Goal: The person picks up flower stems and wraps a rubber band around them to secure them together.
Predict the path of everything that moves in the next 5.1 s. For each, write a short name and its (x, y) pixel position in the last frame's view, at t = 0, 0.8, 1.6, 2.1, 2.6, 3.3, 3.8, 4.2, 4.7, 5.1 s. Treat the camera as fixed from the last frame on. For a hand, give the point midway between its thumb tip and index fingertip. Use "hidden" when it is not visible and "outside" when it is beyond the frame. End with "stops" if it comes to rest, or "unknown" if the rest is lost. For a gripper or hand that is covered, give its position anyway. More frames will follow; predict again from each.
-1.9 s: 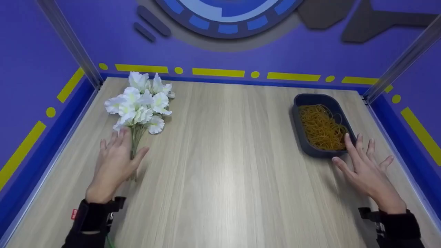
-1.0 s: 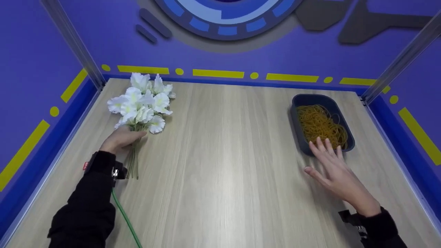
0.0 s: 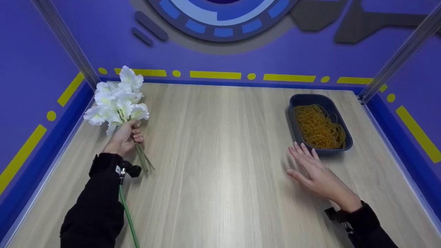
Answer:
bunch of white flowers: (121, 112) (135, 110) (192, 116) (197, 124) (191, 127) (187, 133) (186, 134) (184, 132) (180, 130) (180, 130)
left hand: (142, 125) (159, 120) (214, 128) (222, 134) (215, 136) (210, 140) (209, 141) (207, 140) (203, 138) (203, 138)
right hand: (291, 162) (278, 157) (237, 162) (244, 168) (243, 173) (247, 174) (244, 174) (247, 176) (289, 151) (315, 136)

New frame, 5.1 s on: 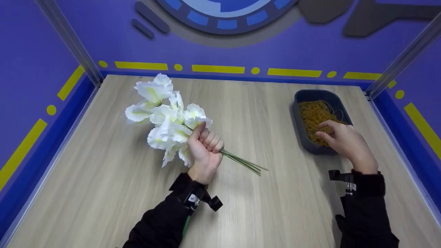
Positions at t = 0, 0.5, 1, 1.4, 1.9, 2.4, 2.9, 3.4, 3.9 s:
yellow rubber band: hidden hidden hidden hidden hidden (326, 119) (304, 126) (282, 153) (271, 161)
right hand: (320, 134) (326, 136) (325, 138) (322, 140) (323, 135) (329, 118) (314, 128) (293, 155) (282, 165)

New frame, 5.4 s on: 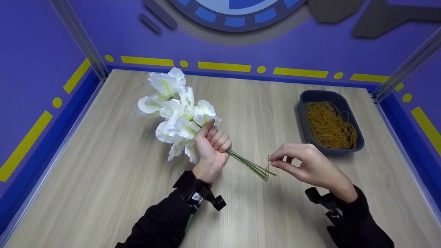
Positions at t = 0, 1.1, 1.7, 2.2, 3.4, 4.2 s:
bunch of white flowers: (191, 122) (201, 125) (208, 127) (202, 125) (187, 114) (173, 116)
yellow rubber band: (268, 167) (266, 176) (261, 170) (260, 162) (249, 155) (241, 156)
left hand: (213, 133) (224, 139) (230, 144) (225, 141) (211, 127) (205, 126)
right hand: (275, 166) (267, 169) (260, 159) (261, 145) (248, 156) (247, 179)

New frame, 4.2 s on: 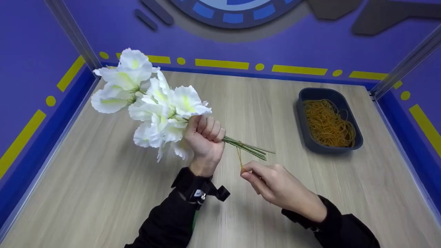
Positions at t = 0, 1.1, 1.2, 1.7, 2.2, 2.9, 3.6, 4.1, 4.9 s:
bunch of white flowers: (170, 116) (202, 113) (195, 114) (170, 114) (167, 113) (197, 110) (201, 111) (194, 110) (195, 111)
yellow rubber band: (240, 156) (254, 167) (252, 157) (233, 160) (234, 161) (250, 160) (252, 163) (253, 159) (247, 169)
left hand: (203, 125) (223, 134) (219, 133) (198, 126) (198, 123) (221, 132) (223, 134) (218, 134) (222, 136)
right hand: (246, 179) (262, 140) (256, 145) (233, 183) (242, 189) (270, 162) (264, 150) (272, 153) (265, 184)

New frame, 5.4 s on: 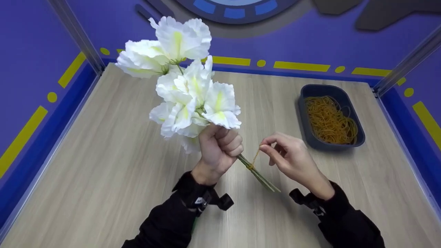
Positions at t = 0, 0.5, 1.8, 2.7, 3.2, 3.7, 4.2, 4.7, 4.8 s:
bunch of white flowers: (199, 111) (170, 114) (148, 113) (145, 111) (154, 108) (171, 109) (199, 113) (193, 109) (189, 109)
yellow rubber band: (254, 161) (239, 154) (241, 146) (240, 144) (242, 148) (248, 158) (257, 167) (251, 164) (250, 162)
left hand: (222, 135) (202, 128) (186, 127) (183, 124) (186, 121) (199, 123) (223, 131) (218, 127) (215, 126)
right hand: (263, 153) (234, 180) (275, 160) (274, 157) (276, 157) (268, 163) (262, 161) (261, 167) (261, 166)

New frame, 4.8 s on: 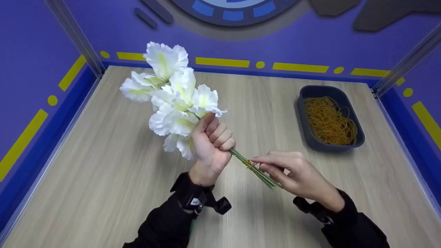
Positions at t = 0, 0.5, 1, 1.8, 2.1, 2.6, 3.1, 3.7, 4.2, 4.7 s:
bunch of white flowers: (188, 111) (187, 110) (195, 110) (195, 110) (200, 105) (227, 80) (251, 78) (256, 93) (257, 110) (257, 114)
yellow rubber band: (249, 163) (247, 162) (245, 163) (243, 160) (244, 159) (251, 148) (260, 139) (257, 145) (256, 154) (254, 158)
left hand: (214, 127) (214, 126) (218, 125) (219, 124) (223, 120) (247, 108) (264, 121) (259, 134) (258, 143) (256, 145)
right hand: (260, 167) (252, 171) (249, 176) (249, 174) (250, 172) (251, 163) (260, 153) (259, 157) (258, 164) (258, 169)

